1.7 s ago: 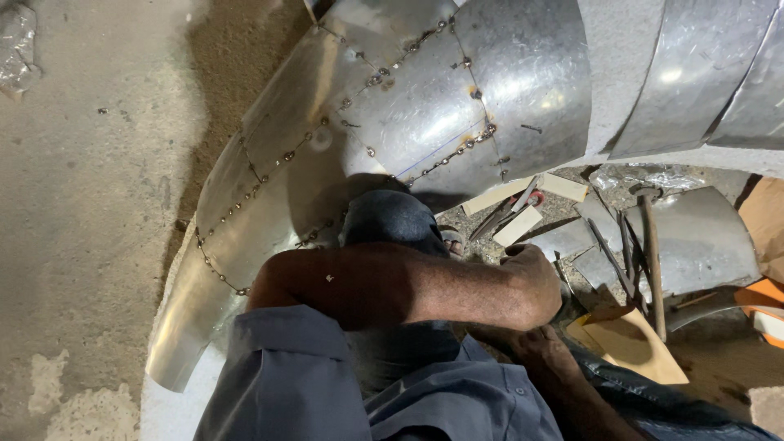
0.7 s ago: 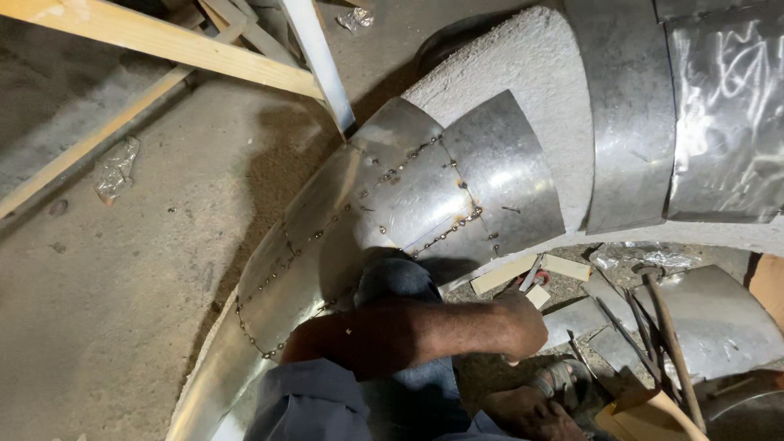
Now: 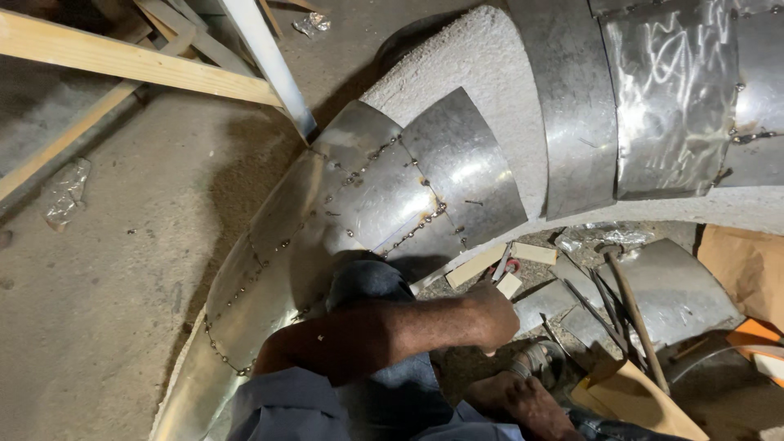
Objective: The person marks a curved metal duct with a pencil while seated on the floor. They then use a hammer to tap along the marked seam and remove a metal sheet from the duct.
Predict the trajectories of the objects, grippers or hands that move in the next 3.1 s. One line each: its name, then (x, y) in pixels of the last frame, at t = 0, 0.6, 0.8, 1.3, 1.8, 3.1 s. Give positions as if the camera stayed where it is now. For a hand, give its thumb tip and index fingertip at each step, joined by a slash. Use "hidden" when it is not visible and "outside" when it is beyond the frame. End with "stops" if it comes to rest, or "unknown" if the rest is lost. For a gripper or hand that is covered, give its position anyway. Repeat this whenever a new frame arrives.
left hand: (485, 355)/(487, 332) (486, 344)/(486, 327) (479, 341)/(476, 327) (449, 322)/(437, 276) (348, 262)/(294, 234) (263, 323)/(213, 305)
right hand: (514, 407)/(499, 390) (512, 403)/(515, 400) (495, 399)/(501, 401) (550, 417)/(546, 404) (712, 428)/(715, 419) (676, 404)/(682, 396)

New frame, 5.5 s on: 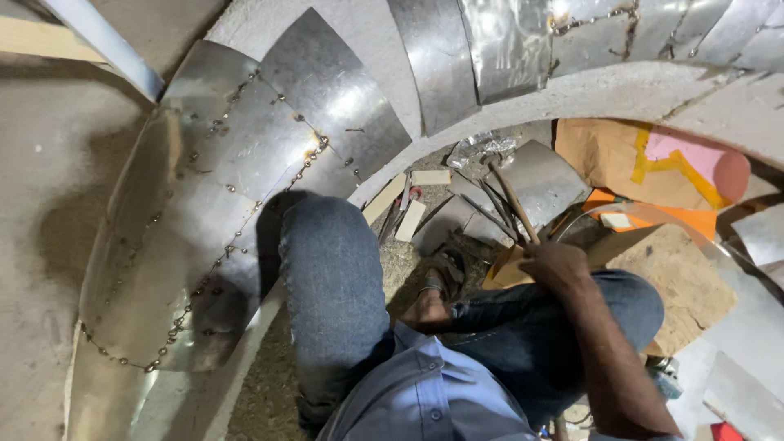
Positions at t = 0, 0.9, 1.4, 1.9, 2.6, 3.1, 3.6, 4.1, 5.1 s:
curved metal sheet with blue line: (432, 37) (432, 37) (432, 37) (432, 37) (409, 2) (401, 10) (392, 16) (386, 44) (383, 84)
right hand: (520, 267)/(522, 264) (410, 322)/(411, 318) (409, 314)/(409, 311) (433, 279)/(435, 273) (458, 108)/(448, 113) (450, 115)/(443, 121) (463, 117)/(454, 127) (477, 120)/(466, 127) (450, 188)/(455, 186)

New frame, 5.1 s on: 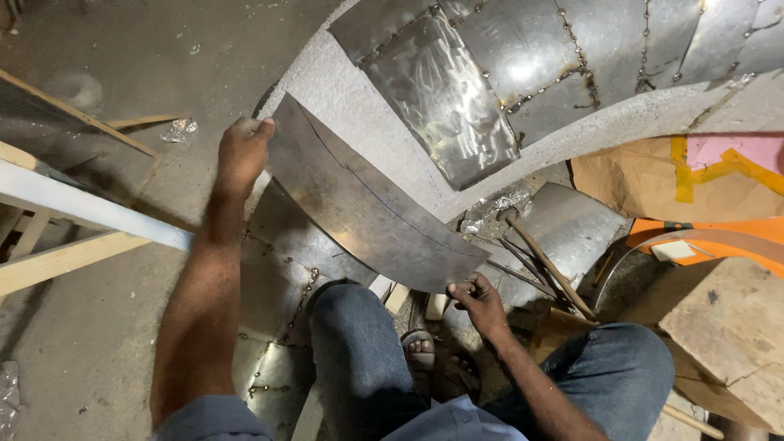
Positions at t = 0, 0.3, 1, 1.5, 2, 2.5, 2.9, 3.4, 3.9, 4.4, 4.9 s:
curved metal sheet with blue line: (361, 208) (409, 228) (441, 231) (444, 257) (463, 279) (361, 278) (375, 284) (343, 288) (339, 282) (347, 292) (320, 297)
left hand: (272, 120)/(269, 133) (344, 141)/(338, 151) (380, 172)/(372, 179) (377, 173)/(371, 181) (393, 182)/(381, 186) (273, 163)/(274, 169) (292, 180)/(278, 183) (273, 180)/(256, 178) (261, 180)/(256, 185) (266, 203)/(241, 191) (258, 286)/(261, 277)
right hand: (452, 288)/(459, 283) (494, 327)/(496, 321) (499, 350)/(500, 331) (520, 392)/(527, 389) (520, 419)/(522, 425) (441, 408)/(442, 406) (427, 412)/(431, 408) (403, 421)/(403, 402) (474, 398)/(484, 414) (438, 387)/(439, 377) (428, 372)/(422, 362)

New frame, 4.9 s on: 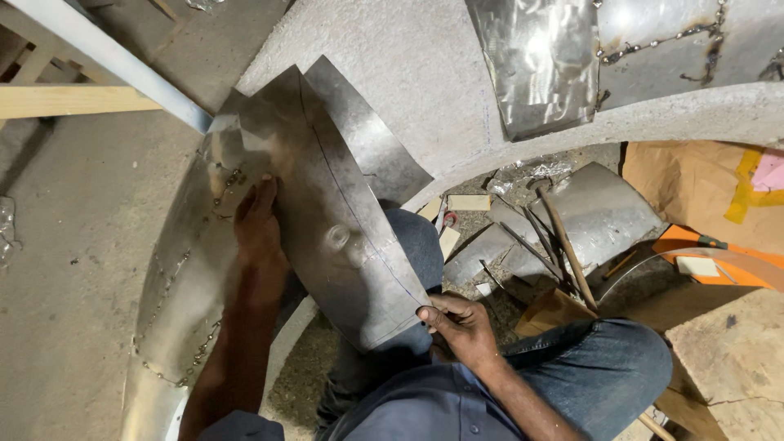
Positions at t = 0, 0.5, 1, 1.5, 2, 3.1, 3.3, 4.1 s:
curved metal sheet with blue line: (328, 211) (340, 182) (376, 186) (577, 310) outside (650, 417) (703, 435) (569, 423)
left hand: (269, 179)/(273, 170) (283, 144)/(291, 138) (350, 238)/(339, 195) (570, 364)/(579, 341) outside (645, 386)/(661, 390) (662, 422)/(677, 427) (533, 415)/(516, 407)
right hand: (423, 312)/(419, 301) (435, 299)/(439, 283) (478, 313)/(477, 305) outside outside outside outside outside

